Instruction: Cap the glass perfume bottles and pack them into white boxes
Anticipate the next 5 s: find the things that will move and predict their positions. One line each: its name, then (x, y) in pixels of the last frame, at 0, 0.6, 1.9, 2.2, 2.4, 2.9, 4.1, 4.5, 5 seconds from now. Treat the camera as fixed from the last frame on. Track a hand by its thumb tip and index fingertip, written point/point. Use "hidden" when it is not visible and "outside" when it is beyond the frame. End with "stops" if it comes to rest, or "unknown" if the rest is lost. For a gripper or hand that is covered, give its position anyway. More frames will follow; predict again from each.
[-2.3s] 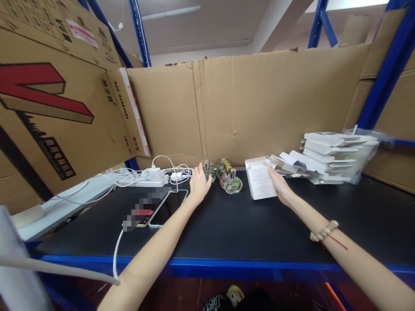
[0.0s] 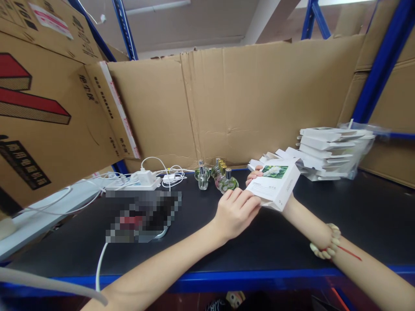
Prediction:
white perfume box with flower picture: (275, 183) (278, 188) (274, 186) (263, 177) (237, 162) (239, 163) (239, 159) (234, 157) (232, 157)
left hand: (259, 202)/(256, 204) (257, 205)/(260, 204) (270, 211)/(257, 209) (259, 198)/(250, 199) (243, 184)/(236, 185) (243, 184)/(239, 174) (236, 176)/(233, 165) (234, 175)/(228, 164) (236, 177)/(231, 170)
right hand: (265, 168)/(262, 170) (259, 170)/(262, 169) (255, 171)/(254, 171) unknown

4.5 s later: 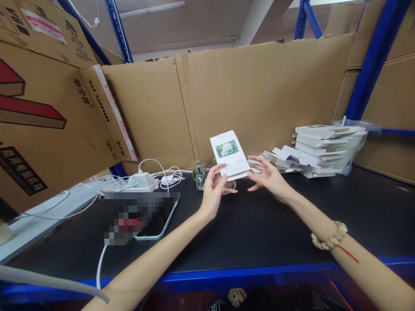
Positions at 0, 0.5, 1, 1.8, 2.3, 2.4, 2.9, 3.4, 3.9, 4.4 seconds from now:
white perfume box with flower picture: (230, 156) (228, 156) (228, 159) (228, 160) (230, 160) (230, 161) (233, 159) (240, 161) stops
left hand: (230, 175)/(224, 164) (232, 176)/(228, 169) (236, 179)/(230, 174) (241, 186)/(234, 176) (240, 187)/(231, 177) (239, 187)/(230, 178) (240, 187)/(231, 178) (237, 183)/(236, 174) (238, 183)/(239, 177) (238, 185)/(239, 173)
right hand: (247, 174)/(246, 160) (247, 172)/(249, 173) (251, 168)/(252, 168) (252, 169)/(248, 162) (244, 178)/(242, 159) (244, 178)/(242, 159) (242, 185)/(242, 161) (240, 186)/(252, 150) (239, 190)/(238, 161) (243, 184)/(243, 156)

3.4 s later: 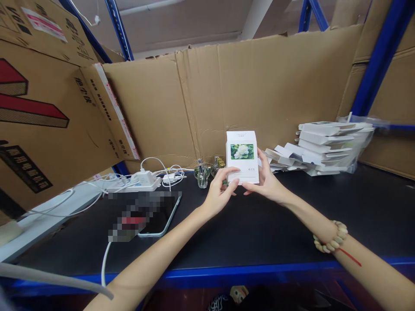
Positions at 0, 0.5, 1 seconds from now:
right hand: (243, 185)/(254, 148) (241, 188)/(241, 159) (245, 182)/(245, 154)

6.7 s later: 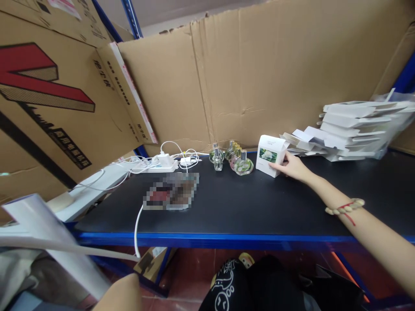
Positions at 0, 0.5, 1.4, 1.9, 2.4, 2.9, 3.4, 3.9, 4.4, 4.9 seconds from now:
white perfume box with flower picture: (270, 156) (270, 157) (268, 156) (268, 156) (269, 156) (268, 156) (270, 156) (265, 158) (260, 161) (265, 161)
glass perfume bottle with silver top: (218, 160) (218, 160) (219, 158) (225, 167) (227, 168) (225, 168) (225, 168) (225, 167) (235, 152) (241, 149)
right hand: (268, 165)/(272, 157) (268, 165)/(272, 158) (267, 165)/(273, 161) (267, 165)/(273, 159) (271, 161)/(277, 155) (272, 161)/(278, 156) (274, 159)/(278, 153) unknown

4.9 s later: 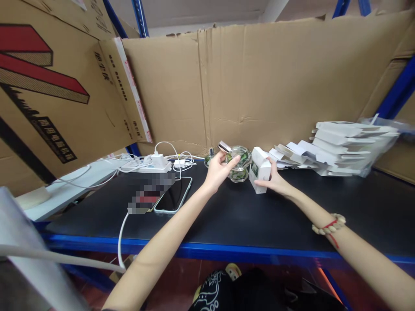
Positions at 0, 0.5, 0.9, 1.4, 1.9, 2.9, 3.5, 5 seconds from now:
white perfume box with flower picture: (260, 170) (257, 169) (249, 176) (249, 176) (248, 177) (252, 179) (252, 179) (258, 174)
glass perfume bottle with silver top: (237, 156) (235, 150) (240, 159) (241, 164) (246, 161) hidden hidden hidden
left hand: (237, 158)/(235, 152) (237, 152)/(228, 151) (245, 160)/(229, 163) (248, 166)/(235, 164) (248, 167)/(243, 165) (257, 175)/(252, 172) (243, 165)/(241, 165) (257, 187)/(249, 172)
right hand: (254, 181)/(263, 158) (245, 181)/(263, 159) (236, 189)/(253, 159) (237, 188)/(252, 160) (236, 188)/(249, 161) (245, 179)/(257, 168) (263, 169)/(265, 161) (272, 162)/(272, 171)

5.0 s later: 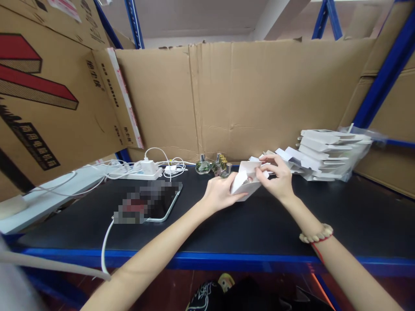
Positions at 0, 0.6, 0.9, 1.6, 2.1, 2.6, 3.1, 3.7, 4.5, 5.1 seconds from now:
white perfume box with flower picture: (246, 180) (235, 176) (234, 173) (235, 176) (238, 177) (239, 174) stops
glass perfume bottle with silver top: hidden hidden (233, 184) (258, 179) stops
folded white cardboard insert: (295, 155) (295, 155) (295, 155) (295, 155) (295, 155) (295, 156) (297, 162) (300, 159) (289, 160) (295, 179)
left hand: (245, 193)/(237, 178) (228, 173)/(239, 172) (226, 170)/(237, 168) (236, 181)/(227, 172) (235, 188)/(224, 167) (243, 191)/(247, 190) (249, 207)/(252, 189) (244, 200)/(248, 195) (246, 191)/(250, 192) (244, 190)/(248, 191)
right hand: (257, 168)/(258, 177) (239, 179)/(235, 172) (245, 171)/(239, 169) (261, 166)/(259, 170) (263, 164)/(263, 163) (287, 171)/(287, 165) (289, 166)/(294, 155) (281, 167)/(283, 161) (290, 160)/(293, 166) (281, 171)/(292, 165)

